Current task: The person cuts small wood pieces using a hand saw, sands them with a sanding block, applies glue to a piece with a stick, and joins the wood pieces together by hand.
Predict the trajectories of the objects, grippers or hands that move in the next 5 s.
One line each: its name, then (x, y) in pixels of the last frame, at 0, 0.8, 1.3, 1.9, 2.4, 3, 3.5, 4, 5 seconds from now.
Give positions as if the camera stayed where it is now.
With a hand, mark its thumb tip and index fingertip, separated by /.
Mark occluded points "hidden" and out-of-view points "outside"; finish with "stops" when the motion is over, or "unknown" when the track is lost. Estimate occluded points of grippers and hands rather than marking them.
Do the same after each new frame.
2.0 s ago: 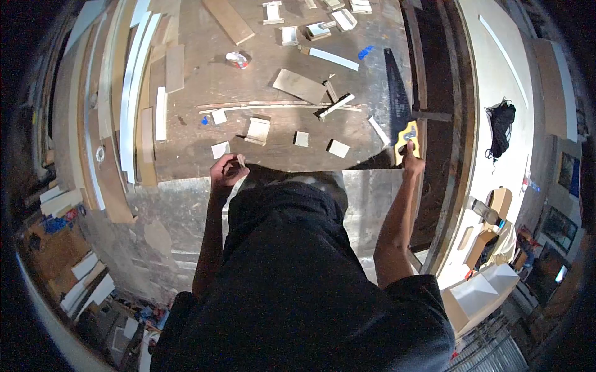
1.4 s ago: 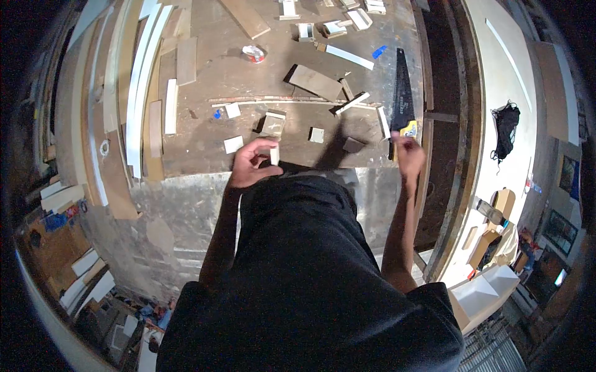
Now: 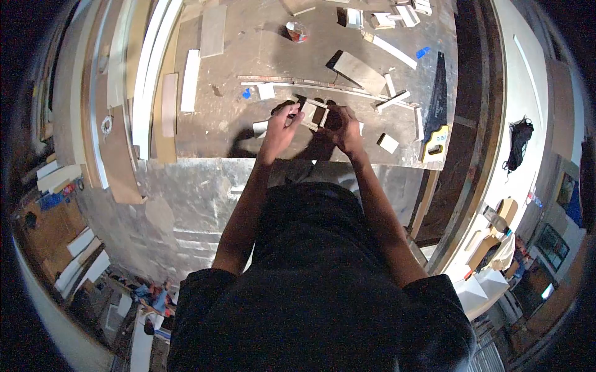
small wood block with a rough edge: (300, 106) (301, 111) (300, 113) (300, 114) (299, 114) (302, 107) (302, 105) (301, 105) (332, 97)
U-shaped wooden assembly: (312, 113) (311, 115) (311, 115) (312, 115) (311, 116) (312, 114) (313, 114) (313, 113) (358, 121)
small square wood piece: (324, 118) (323, 119) (323, 119) (323, 119) (324, 118) (339, 115) hidden hidden hidden
left hand: (303, 112)/(298, 104) (305, 132)/(302, 105) (307, 134)/(303, 106) (308, 136)/(303, 106) (308, 136)/(303, 105) (312, 113)/(314, 87) (309, 115)/(313, 101) (314, 110)/(319, 97) (318, 115)/(319, 102)
right hand: (320, 129)/(331, 107) (324, 130)/(331, 111) (324, 128)/(331, 110) (326, 127)/(331, 109) (320, 133)/(329, 111) (336, 122)/(346, 104) (311, 133)/(327, 103) (313, 132)/(331, 103) (373, 139)/(369, 104)

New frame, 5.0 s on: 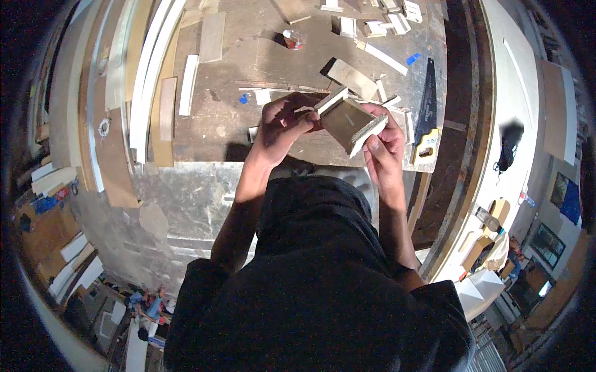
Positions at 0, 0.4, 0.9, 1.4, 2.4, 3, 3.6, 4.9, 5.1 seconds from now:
small wood block with a rough edge: (328, 100) (336, 109) (311, 106) (283, 122) (252, 102) (277, 80) (269, 67) (277, 69) (277, 69)
U-shaped wooden assembly: (352, 122) (362, 125) (367, 130) (321, 133) stops
flat wooden glue stick: (289, 35) (289, 35) (289, 35) (289, 35) (296, 35) (300, 39) (291, 36) (321, 75) (306, 110)
left hand: (315, 117)/(316, 105) (331, 129)/(328, 98) (296, 107)/(313, 83) (251, 145)/(296, 88) (240, 117)/(255, 85) (282, 91)/(273, 67) (280, 72)/(273, 56) (286, 133)/(274, 126) (300, 143)/(279, 133)
right hand: (366, 137)/(362, 106) (362, 165)/(362, 112) (349, 148)/(369, 115) (314, 140)/(322, 116) (287, 41)/(297, 26) (299, 38)/(299, 35) (290, 32)/(291, 30) (328, 70)/(328, 69) (314, 107)/(305, 103)

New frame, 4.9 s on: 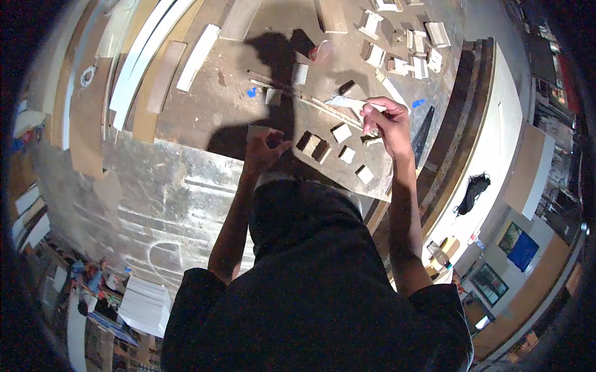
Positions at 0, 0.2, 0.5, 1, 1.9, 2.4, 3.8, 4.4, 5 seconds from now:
flat wooden glue stick: (352, 103) (317, 135) (309, 146) (312, 159) (315, 152) (311, 161) (355, 137) (370, 151) (389, 151)
left hand: (290, 144)/(279, 132) (301, 157)/(280, 140) (306, 164)/(282, 140) (309, 152)/(279, 133) (309, 152)/(278, 134) (309, 152)/(277, 134) (291, 137)/(266, 120) (289, 101)/(284, 64) (296, 84)/(308, 65)
right hand: (367, 105)/(365, 103) (334, 131)/(327, 124) (320, 144)/(316, 140) (312, 148)/(307, 144) (317, 142)/(315, 134) (313, 158)/(309, 150) (357, 124)/(354, 124) (367, 144)/(363, 142) (385, 152)/(379, 147)

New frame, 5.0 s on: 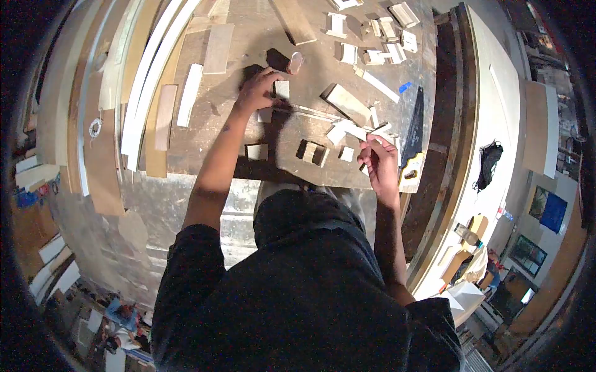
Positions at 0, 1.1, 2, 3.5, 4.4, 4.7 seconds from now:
small wood block with a rough edge: (281, 89) (283, 87) (371, 200) (392, 190) (388, 205) (406, 215)
flat wooden glue stick: (357, 132) (380, 152) (390, 214) (404, 199) (400, 202) (416, 189)
left hand: (278, 99)/(284, 79) (279, 100)/(284, 79) (354, 221)/(366, 125) (375, 213)/(387, 133) (374, 232)/(371, 139) (392, 238)/(391, 149)
right hand: (371, 139)/(364, 136) (407, 163)/(397, 151) (411, 231)/(415, 229) (430, 194)/(422, 202) (427, 197)/(423, 207) (442, 185)/(434, 196)

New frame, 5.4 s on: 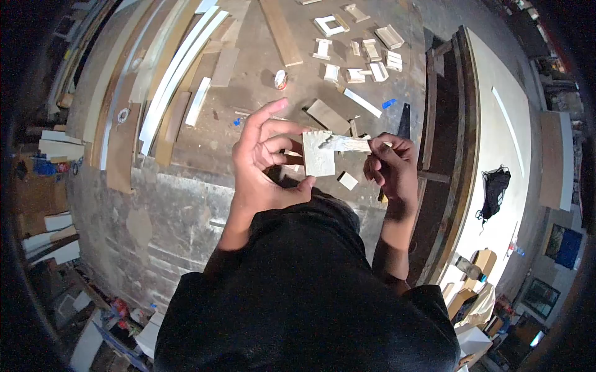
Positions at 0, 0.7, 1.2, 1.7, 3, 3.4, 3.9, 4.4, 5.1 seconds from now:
small wood block with a rough edge: (319, 153) (351, 148) (352, 136) (343, 127) (321, 130) (240, 150) (235, 165) (237, 165) (245, 161)
flat wooden glue stick: (348, 144) (380, 139) (368, 134) (361, 143) (350, 146) (325, 87) (285, 73) (280, 74) (280, 75)
left hand: (314, 179)/(285, 101) (343, 172)/(314, 92) (345, 159)/(316, 81) (337, 149)/(305, 74) (318, 153)/(282, 89) (240, 167)/(210, 135) (238, 181)/(211, 155) (239, 181)/(215, 153) (247, 171)/(233, 144)
right hand: (374, 140)/(370, 151) (405, 136)/(399, 148) (395, 128)/(391, 137) (383, 134)/(382, 143) (372, 135)/(371, 145) (333, 90)/(335, 89) (289, 74)/(290, 71) (285, 71)/(292, 70) (292, 112)/(301, 103)

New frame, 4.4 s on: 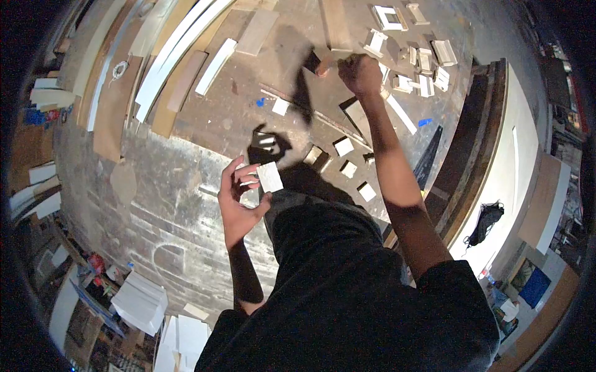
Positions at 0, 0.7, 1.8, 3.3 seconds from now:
small wood block with a rough edge: (270, 178) (276, 168) (274, 143) (326, 228)
U-shaped wooden assembly: (318, 159) (318, 159) (331, 184) (332, 222)
left hand: (269, 196)/(243, 157) (276, 180)/(263, 143) (265, 162)/(293, 94) (303, 260)/(334, 189)
right hand: (341, 64)/(348, 63) (340, 117)/(352, 109) (304, 189)/(323, 148) (330, 270)/(363, 224)

